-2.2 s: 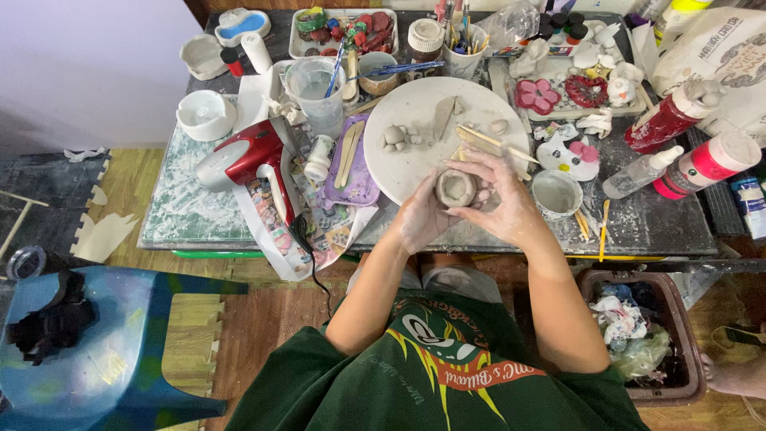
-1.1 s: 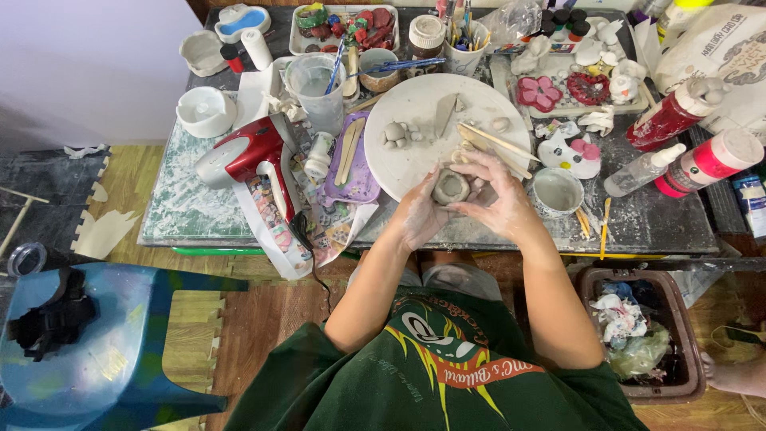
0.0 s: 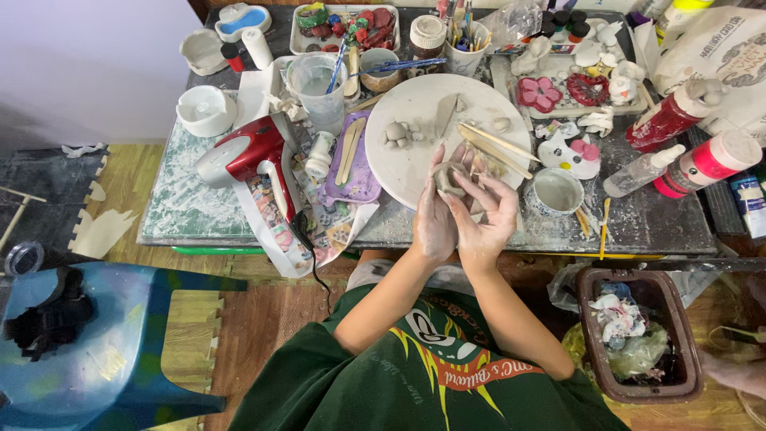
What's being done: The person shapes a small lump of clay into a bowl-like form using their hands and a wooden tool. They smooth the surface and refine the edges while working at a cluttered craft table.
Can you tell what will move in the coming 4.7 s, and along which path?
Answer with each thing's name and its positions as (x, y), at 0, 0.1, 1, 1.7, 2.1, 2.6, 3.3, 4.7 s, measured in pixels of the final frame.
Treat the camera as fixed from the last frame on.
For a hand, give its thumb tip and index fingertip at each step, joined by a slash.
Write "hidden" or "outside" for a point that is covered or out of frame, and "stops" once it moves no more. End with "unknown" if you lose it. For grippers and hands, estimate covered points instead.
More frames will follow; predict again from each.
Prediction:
small gray clay bowl: (449, 178) (447, 177) (446, 176) (455, 175) (460, 173) (444, 180) (430, 175) (430, 173)
pale yellow sponge: (476, 151) (476, 151) (476, 151) (476, 151) (476, 151) (476, 151) (476, 151) (591, 153)
left hand: (426, 178)/(441, 146) (418, 176)/(440, 147) (418, 170)/(437, 149) (409, 167)/(423, 143) (415, 159)/(452, 153) (419, 160)/(456, 155) (405, 160)/(441, 158) (411, 157)/(432, 155)
right hand: (447, 196)/(481, 180) (445, 195)/(478, 178) (441, 201)/(474, 163) (513, 164)/(463, 162) (452, 197)/(471, 149) (446, 207)/(457, 161) (493, 157)/(490, 142) (586, 161)/(595, 152)

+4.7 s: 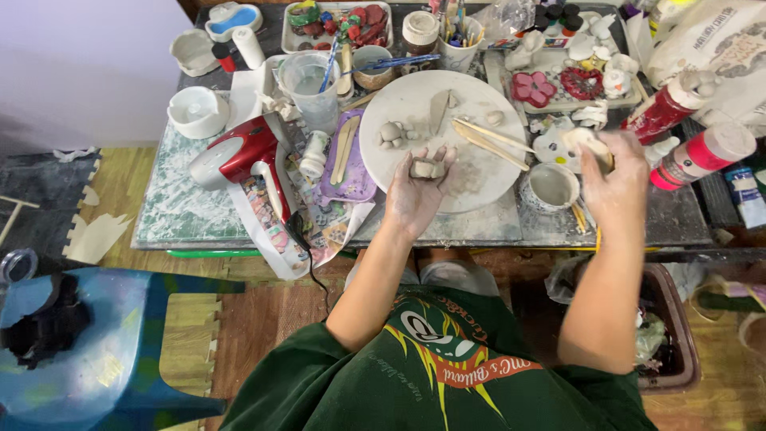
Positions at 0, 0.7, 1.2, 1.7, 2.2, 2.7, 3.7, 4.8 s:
small gray clay bowl: (426, 169) (424, 165) (406, 161) (413, 164) (425, 171) (424, 173) (427, 172) (433, 171)
pale yellow sponge: (586, 145) (566, 175) (489, 180) (478, 173) (439, 190) (461, 186) (466, 184) (435, 197)
left hand: (406, 153)/(428, 151) (403, 148)/(421, 144) (385, 152)/(394, 133) (393, 154)/(402, 136) (408, 160)/(431, 148) (402, 157)/(426, 146) (402, 161)/(426, 147) (410, 162)/(434, 146)
right hand: (582, 154)/(590, 144) (561, 178)/(564, 172) (492, 182)/(485, 175) (478, 177)/(478, 170) (457, 200)/(447, 195) (471, 192)/(459, 184) (481, 184)/(466, 181) (451, 202)/(443, 197)

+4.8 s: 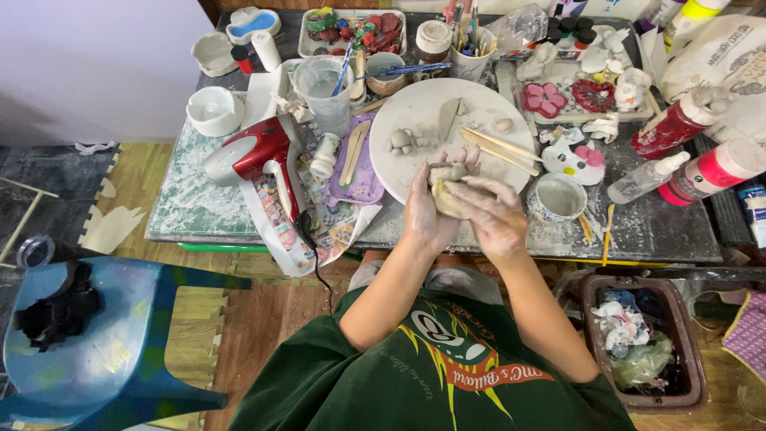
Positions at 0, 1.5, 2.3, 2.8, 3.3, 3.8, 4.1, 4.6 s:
pale yellow sponge: (448, 198) (449, 198) (448, 194) (448, 202) (454, 200) (440, 209) (496, 159) (487, 148)
left hand: (423, 165)/(448, 150) (428, 161)/(453, 151) (421, 160)/(437, 138) (418, 163)/(433, 143) (408, 166)/(425, 140) (414, 164)/(436, 138) (412, 160)/(426, 134) (420, 165)/(435, 138)
right hand: (462, 205)/(455, 200) (460, 211)/(452, 205) (474, 214)/(455, 198) (475, 218)/(457, 197) (482, 208)/(466, 201) (470, 220)/(452, 209) (520, 178)/(513, 161) (439, 208)/(455, 163)

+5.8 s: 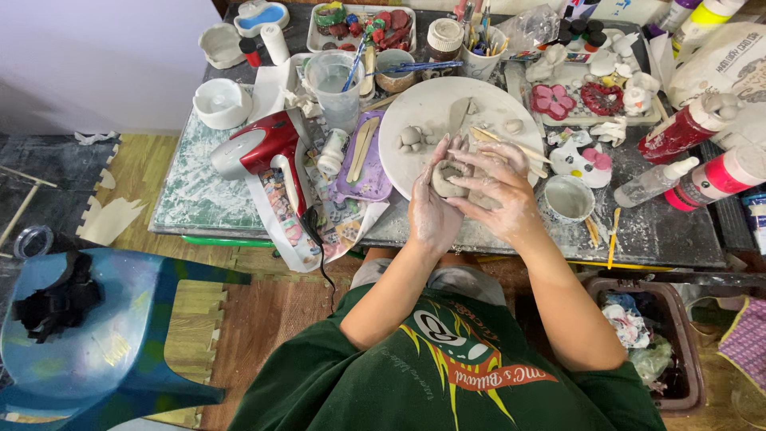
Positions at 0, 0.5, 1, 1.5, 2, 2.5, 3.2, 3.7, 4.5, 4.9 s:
small gray clay bowl: (450, 177) (453, 181) (456, 181) (467, 177) (460, 188) (465, 185) (470, 186) (471, 186) (467, 179) (464, 181)
left hand: (428, 167)/(448, 140) (425, 162)/(456, 138) (438, 163)/(459, 135) (457, 177)/(455, 152) (439, 163)/(469, 169) (442, 167)/(473, 168) (452, 169)/(481, 170) (453, 170)/(482, 169) (445, 170)/(475, 158) (436, 172)/(474, 158)
right hand: (450, 206)/(454, 180) (450, 208)/(450, 185) (450, 207)/(474, 163) (459, 197)/(493, 163) (456, 208)/(484, 166) (453, 205)/(492, 159) (461, 203)/(498, 164) (458, 204)/(495, 159) (463, 221)/(494, 174) (462, 228)/(466, 183)

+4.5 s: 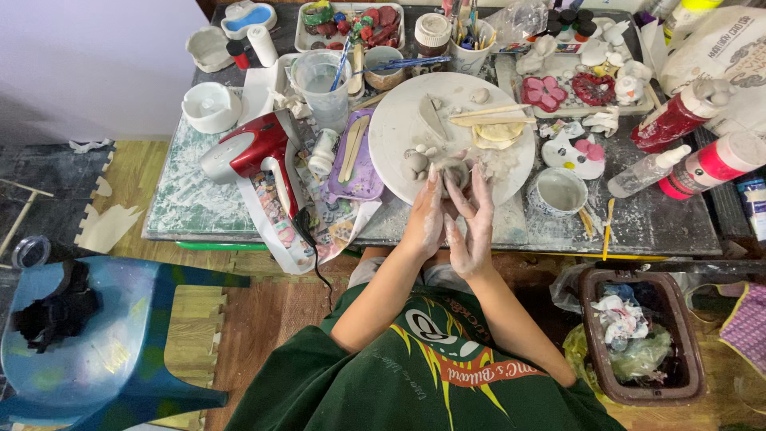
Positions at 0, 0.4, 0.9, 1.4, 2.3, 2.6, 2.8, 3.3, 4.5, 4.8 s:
flat wooden stick: (356, 148) (356, 148) (356, 148) (356, 148) (350, 144) (352, 140) (353, 136) (355, 134) (555, 150) (496, 160)
left hand: (431, 170)/(462, 156) (423, 172)/(461, 156) (424, 169)/(454, 156) (387, 163)/(390, 148) (355, 163)/(345, 159) (348, 163)/(341, 157) (344, 161)/(336, 155) (344, 158)/(338, 153) (433, 206)/(425, 170) (454, 227)/(431, 180)
right hand: (450, 220)/(481, 172) (449, 227)/(453, 182) (447, 209)/(503, 168) (459, 204)/(484, 161) (490, 190)/(495, 173) (490, 196)/(491, 179) (486, 196)/(487, 182) (452, 198)/(475, 155) (531, 143)/(526, 153) (470, 162)/(477, 171)

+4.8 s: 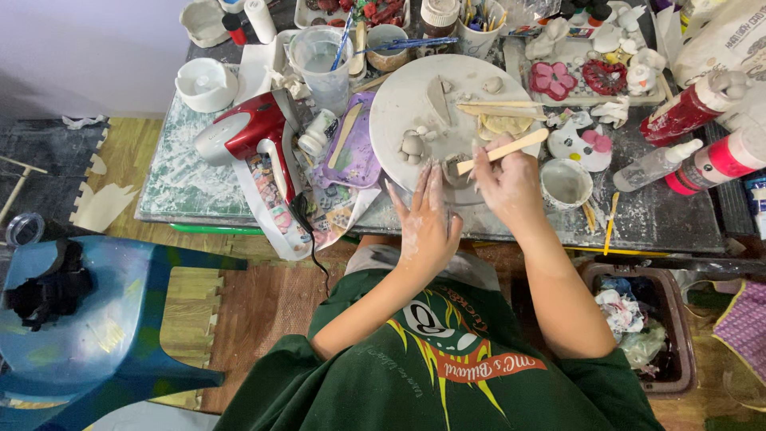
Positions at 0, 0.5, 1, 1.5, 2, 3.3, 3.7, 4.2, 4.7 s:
small gray clay bowl: (457, 170) (459, 171) (466, 176) (467, 178) (473, 168) (475, 166) (478, 167) stops
flat wooden stick: (503, 151) (490, 144) (510, 151) (537, 150) (515, 149) (520, 149) (521, 151) (523, 152) (531, 157)
left hand: (455, 219)/(433, 170) (471, 224)/(441, 167) (471, 221)/(443, 167) (468, 210)/(440, 154) (476, 213)/(446, 154) (486, 209)/(453, 161) (491, 214)/(458, 164) (486, 194)/(454, 138) (483, 204)/(456, 141)
right hand: (475, 152)/(482, 162) (463, 148)/(473, 159) (481, 152)/(488, 164) (503, 148)/(509, 158) (486, 145)/(495, 157) (494, 145)/(498, 154) (493, 151)/(498, 157) (494, 145)/(502, 155) (504, 148)/(510, 162)

